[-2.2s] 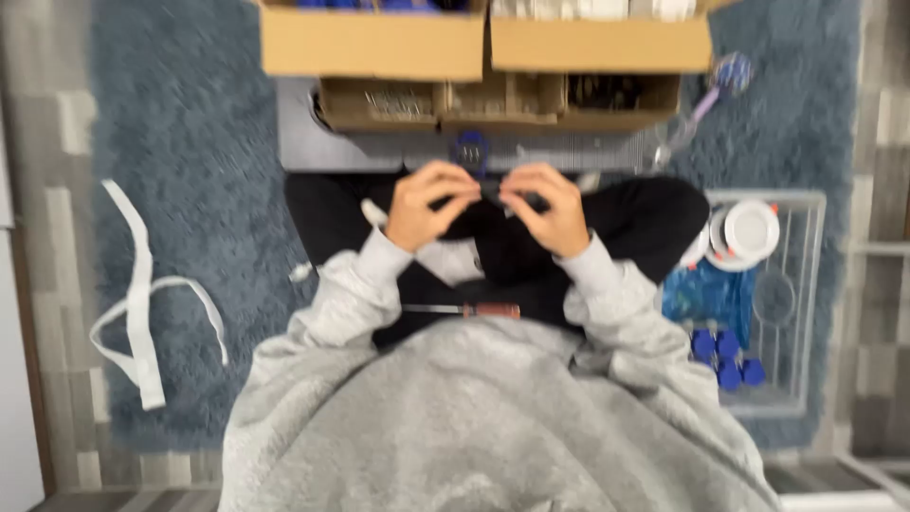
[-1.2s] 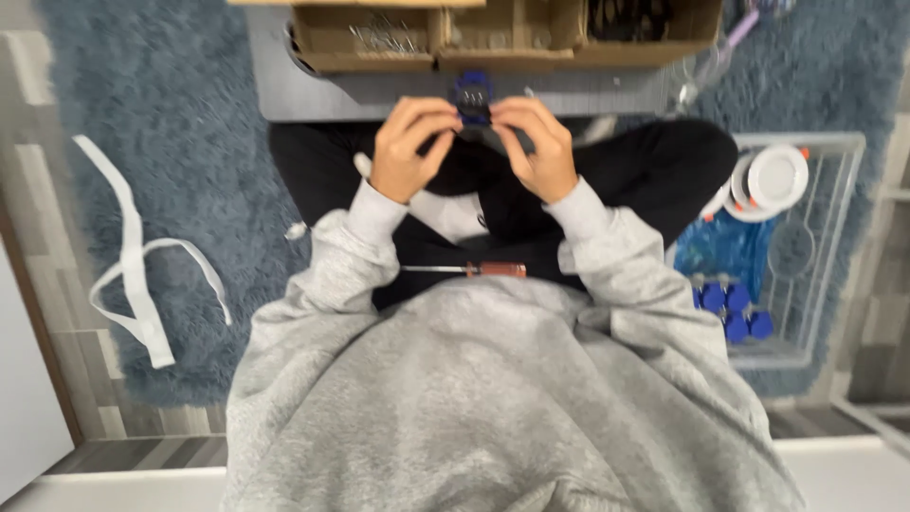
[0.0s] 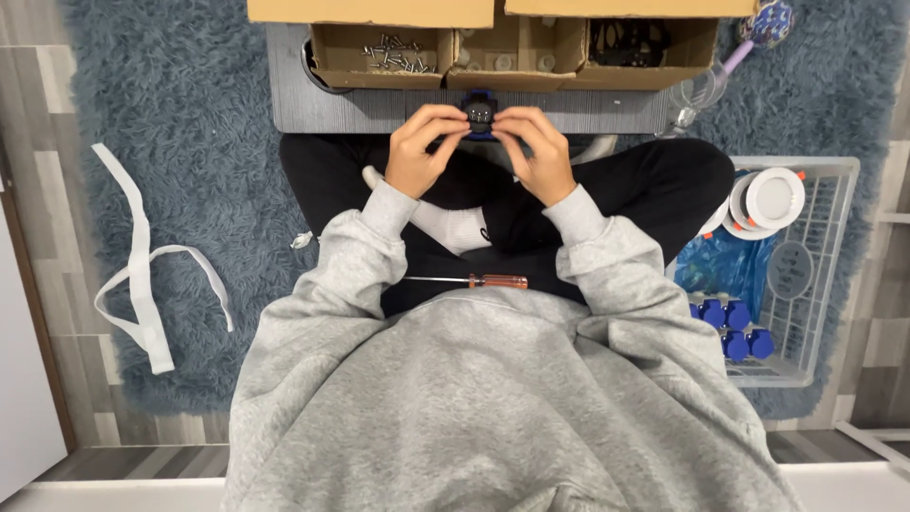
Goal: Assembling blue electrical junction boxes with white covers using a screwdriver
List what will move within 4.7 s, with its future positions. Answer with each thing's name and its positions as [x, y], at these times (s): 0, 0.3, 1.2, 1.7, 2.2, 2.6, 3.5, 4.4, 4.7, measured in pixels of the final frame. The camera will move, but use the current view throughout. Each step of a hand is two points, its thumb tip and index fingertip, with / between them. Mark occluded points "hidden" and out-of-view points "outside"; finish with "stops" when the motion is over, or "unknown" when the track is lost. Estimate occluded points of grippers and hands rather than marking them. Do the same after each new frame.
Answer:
blue socket cover with black terminal back: [481, 114] [481, 114] [480, 121] [480, 122] [476, 122] [475, 123] [477, 121] [489, 144] [486, 150]
black rubber gasket: [481, 125] [481, 126] [480, 127] [480, 128] [475, 127] [475, 128] [477, 125] [491, 153] [486, 155]
left hand: [464, 128]/[469, 129] [463, 128]/[469, 127] [467, 133]/[468, 136] [466, 140]/[465, 144] [479, 149]/[457, 105] [480, 148]/[452, 100] [479, 144]/[454, 101] [485, 160]/[474, 127] [466, 142]/[467, 138]

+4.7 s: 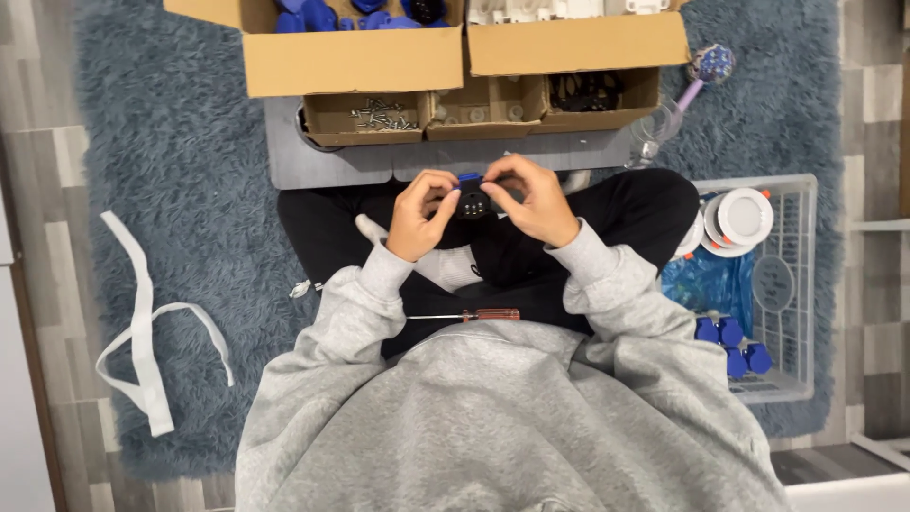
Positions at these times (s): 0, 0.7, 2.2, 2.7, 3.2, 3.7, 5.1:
blue socket cover with black terminal back: [472, 199] [442, 186] [473, 230] [477, 232] [474, 230] [468, 230] [438, 227]
black rubber gasket: [473, 203] [445, 187] hidden hidden hidden hidden hidden
white junction box base: hidden hidden [493, 232] [493, 231] [492, 223] [476, 216] [451, 212]
left hand: [454, 193]/[455, 190] [427, 188]/[422, 187] [489, 249]/[482, 220] [488, 250]/[485, 223] [486, 247]/[482, 218] [476, 238]/[461, 177] [455, 215]/[457, 191]
right hand: [485, 186]/[487, 176] outside [476, 258]/[472, 206] [485, 253]/[477, 207] [476, 248]/[481, 200] [467, 248]/[476, 200] [462, 107]/[493, 128]

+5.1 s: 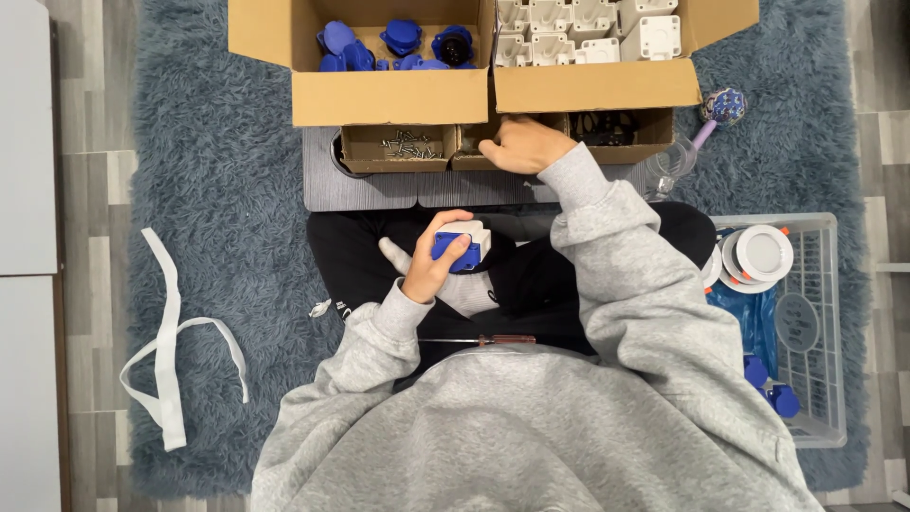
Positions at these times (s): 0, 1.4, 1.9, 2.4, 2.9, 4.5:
blue socket cover with black terminal back: [455, 252] [449, 247] [451, 246] [454, 247] [483, 257] [467, 182]
white junction box base: [468, 238] [460, 233] [462, 232] [460, 229] [481, 235] [466, 192]
left hand: [471, 241]/[474, 219] [462, 233]/[466, 215] [464, 233]/[467, 217] [471, 235]/[467, 214] [507, 259]/[486, 219] [484, 198]/[458, 165]
right hand: [482, 144]/[510, 164] [489, 246]/[487, 229] [490, 246]/[485, 231] [486, 241]/[485, 229] [501, 218]/[485, 236] [765, 446]/[786, 441]

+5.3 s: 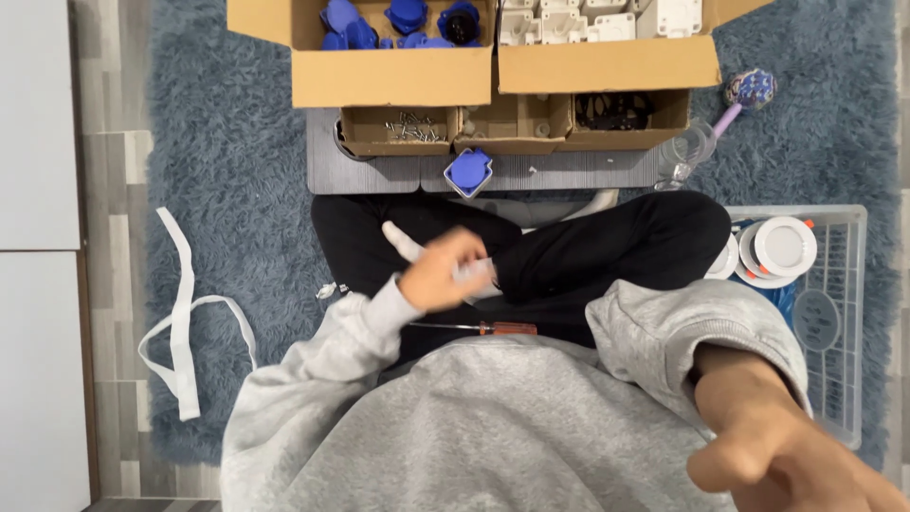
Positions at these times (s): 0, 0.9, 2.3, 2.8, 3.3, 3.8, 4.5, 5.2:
orange-handled screwdriver: [491, 329] [485, 331] [485, 311] [465, 267] [506, 195] [479, 118] [501, 111] [534, 121]
left hand: [486, 277]/[478, 260] [475, 339]/[483, 328] [472, 319]/[481, 310] [453, 272]/[462, 264] [390, 218]/[390, 203] [424, 223]/[412, 215] [409, 186]/[401, 175] [413, 129]/[416, 114]
right hand: outside [480, 407]/[462, 408] [491, 427]/[478, 433] [490, 284]/[478, 254] [540, 183]/[550, 156] [500, 115]/[517, 94] [525, 104]/[541, 86] [588, 107]/[608, 91]

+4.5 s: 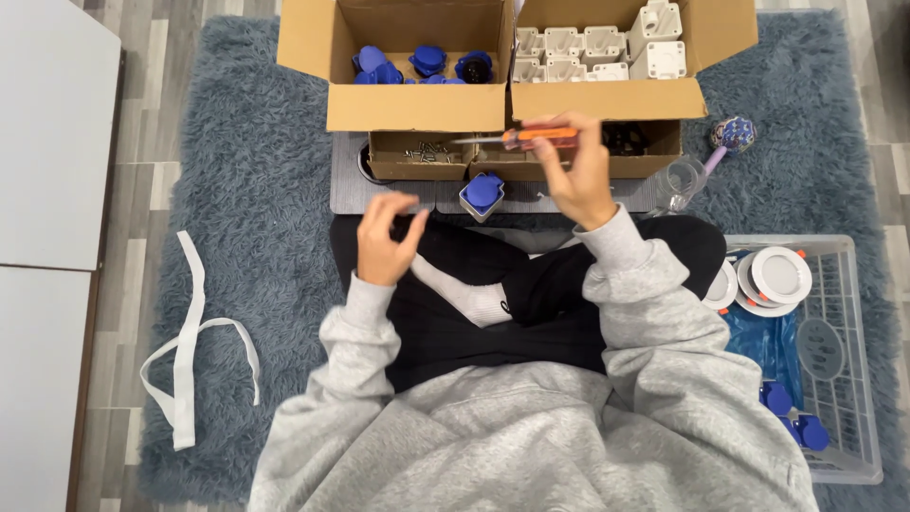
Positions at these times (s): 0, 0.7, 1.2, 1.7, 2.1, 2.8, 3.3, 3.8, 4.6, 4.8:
orange-handled screwdriver: [515, 138] [543, 146] [550, 149] [559, 148] [571, 142] [565, 138] [553, 148] stops
small metal screw: hidden [432, 155] [441, 163] [474, 187] [501, 189] stops
left hand: [426, 211]/[419, 201] [433, 159]/[436, 146] [442, 171]/[443, 160] [477, 198]/[475, 181] [495, 227]/[485, 184] [491, 218]/[486, 191] [495, 219]/[488, 191] stops
right hand: [534, 136]/[548, 122] [589, 137]/[606, 124] [590, 145]/[612, 124] [583, 138]/[618, 82] [591, 124]/[627, 71] [583, 120]/[612, 70] [566, 132]/[588, 83] [562, 136]/[584, 86] [565, 134]/[578, 101] [565, 128]/[577, 108]

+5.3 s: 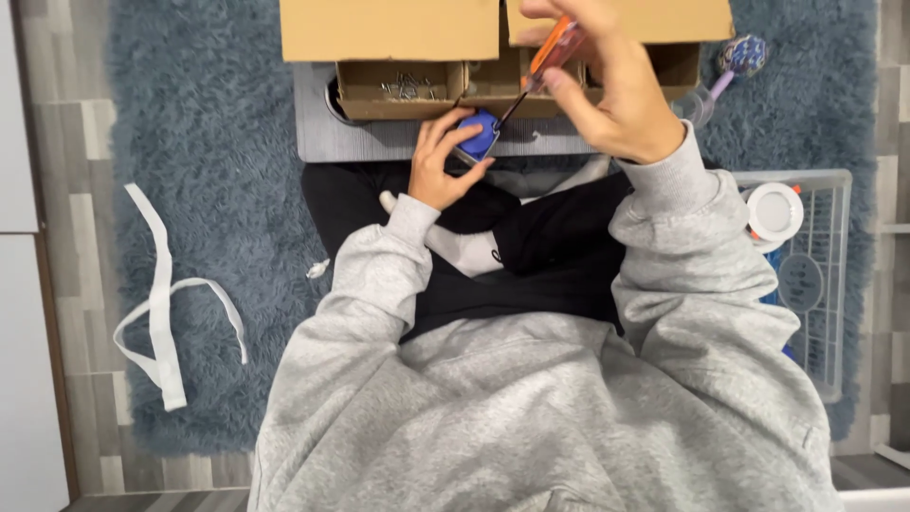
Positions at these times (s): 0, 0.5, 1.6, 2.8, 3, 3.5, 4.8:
orange-handled screwdriver: [535, 75] [527, 73] [522, 71] [508, 71] [513, 66] [510, 75] [516, 79]
right hand: [551, 75]/[553, 1] [490, 64]/outside [499, 62]/outside [503, 81]/outside [485, 61]/outside [509, 90]/[485, 10] [493, 78]/[494, 2]

